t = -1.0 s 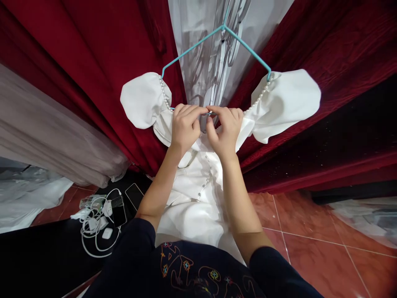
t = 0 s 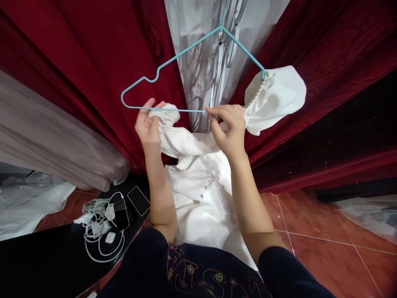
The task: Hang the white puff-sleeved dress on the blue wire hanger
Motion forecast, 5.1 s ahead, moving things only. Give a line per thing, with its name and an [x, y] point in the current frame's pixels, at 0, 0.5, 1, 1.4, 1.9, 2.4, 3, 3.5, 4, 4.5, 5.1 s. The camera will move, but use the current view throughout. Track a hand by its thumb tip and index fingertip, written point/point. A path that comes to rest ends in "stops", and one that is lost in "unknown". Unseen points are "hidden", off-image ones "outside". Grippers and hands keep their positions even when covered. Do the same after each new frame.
white puff-sleeved dress: [200, 176] [202, 179] [205, 174] [204, 179] [204, 180] [201, 179] [205, 175] [210, 173] [205, 175] [202, 172] [206, 175]
left hand: [155, 109]/[152, 100] [176, 114]/[186, 108] [174, 113]/[181, 104] [174, 109]/[177, 107] [152, 115]/[149, 116] [166, 66]/[150, 61] [203, 111]/[217, 114] [202, 112]/[215, 113] [201, 117]/[213, 115] [127, 76]/[127, 74] [199, 110]/[209, 106]
right hand: [212, 118]/[204, 113] [218, 114]/[209, 109] [285, 73]/[280, 66] [309, 110]/[310, 103] [233, 112]/[227, 108] [230, 114]/[225, 109] [299, 113]/[299, 111] [284, 47]/[296, 15] [214, 118]/[207, 108] [214, 119]/[207, 118] [214, 118]/[207, 115]

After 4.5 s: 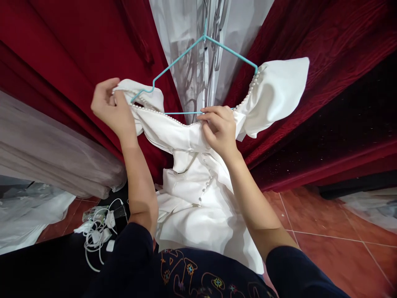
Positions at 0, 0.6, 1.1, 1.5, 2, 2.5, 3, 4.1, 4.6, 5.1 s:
left hand: [118, 85]/[118, 84] [190, 114]/[199, 110] [187, 117]/[197, 115] [185, 119]/[196, 116] [197, 126]/[207, 121] [127, 114]/[115, 105] [131, 92]/[135, 80] [195, 114]/[206, 117] [189, 117]/[201, 119] [190, 117]/[200, 120]
right hand: [206, 122]/[198, 121] [205, 122]/[198, 119] [271, 73]/[271, 69] [310, 104]/[309, 100] [216, 115]/[213, 114] [214, 119]/[210, 113] [215, 118]/[211, 113] [216, 118]/[211, 113] [312, 88]/[312, 79] [268, 55]/[261, 53]

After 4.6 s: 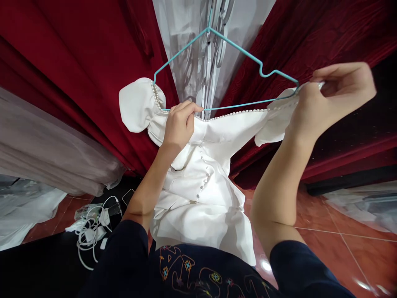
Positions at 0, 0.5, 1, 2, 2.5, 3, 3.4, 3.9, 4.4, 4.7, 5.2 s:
white puff-sleeved dress: [200, 174] [202, 175] [201, 177] [194, 175] [192, 180] [197, 180] [204, 179] [209, 177] [208, 178] [209, 185] [200, 183]
left hand: [189, 113]/[201, 115] [190, 113]/[201, 116] [190, 114]/[202, 116] [100, 78]/[109, 80] [141, 133]/[137, 134] [177, 118]/[189, 112] [179, 117]/[190, 112] [180, 115]/[191, 112] [179, 119]/[192, 113] [180, 117]/[193, 112] [128, 126]/[124, 123]
right hand: [310, 88]/[311, 78] [272, 52]/[265, 49] [269, 72]/[263, 59] [207, 118]/[196, 114] [207, 121]/[195, 115] [208, 120]/[198, 116] [230, 112]/[226, 101] [275, 75]/[280, 71] [375, 72]/[351, 76] [256, 103]/[250, 93] [227, 113]/[218, 110]

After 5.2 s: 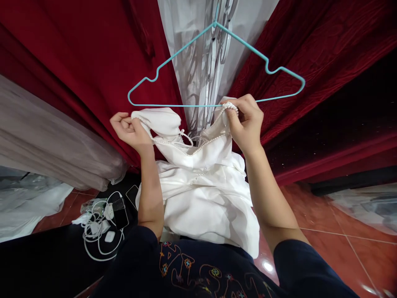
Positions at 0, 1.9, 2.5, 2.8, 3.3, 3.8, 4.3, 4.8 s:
left hand: [133, 121]/[129, 119] [195, 113]/[208, 112] [176, 103]/[178, 87] [155, 88]/[156, 77] [140, 105]/[142, 103] [189, 105]/[193, 100] [186, 108]/[194, 108] [189, 109]/[198, 108]
right hand: [229, 109]/[221, 106] [279, 56]/[279, 39] [214, 112]/[207, 107] [213, 114]/[205, 107] [215, 114]/[204, 106] [213, 117]/[206, 108] [284, 73]/[277, 61] [278, 111]/[275, 104]

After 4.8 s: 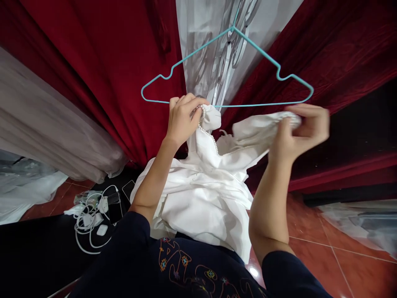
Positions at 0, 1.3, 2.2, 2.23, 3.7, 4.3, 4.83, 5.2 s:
left hand: [198, 108]/[206, 108] [140, 73]/[143, 64] [206, 109]/[222, 113] [205, 109]/[221, 113] [203, 110]/[218, 114] [204, 113]/[217, 116] [174, 85]/[170, 66] [131, 67]/[137, 72]
right hand: [286, 119]/[285, 111] [237, 110]/[230, 109] [263, 116]/[270, 103] [272, 116]/[284, 102] [307, 82]/[305, 72] [224, 113]/[220, 106] [215, 115]/[209, 108] [219, 118]/[211, 109]

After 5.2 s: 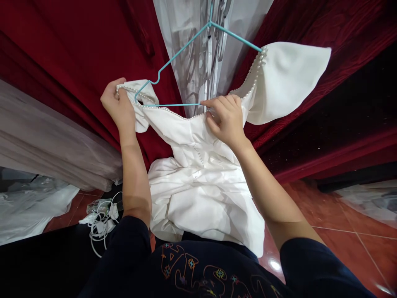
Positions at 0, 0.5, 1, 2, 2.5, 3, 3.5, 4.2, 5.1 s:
white puff-sleeved dress: [200, 172] [198, 177] [206, 174] [199, 179] [202, 180] [198, 178] [200, 180] [202, 176] [200, 175]
left hand: [118, 78]/[126, 82] [172, 111]/[181, 105] [177, 110]/[185, 109] [174, 113]/[185, 110] [178, 113]/[189, 110] [125, 105]/[125, 110] [163, 79]/[157, 63] [190, 111]/[209, 108] [186, 113]/[204, 111]
right hand: [210, 114]/[201, 107] [210, 114]/[201, 108] [250, 72]/[256, 58] [306, 90]/[300, 77] [231, 105]/[223, 103] [229, 103]/[221, 103] [231, 104]/[223, 105] [254, 94]/[247, 97] [211, 115]/[207, 108]

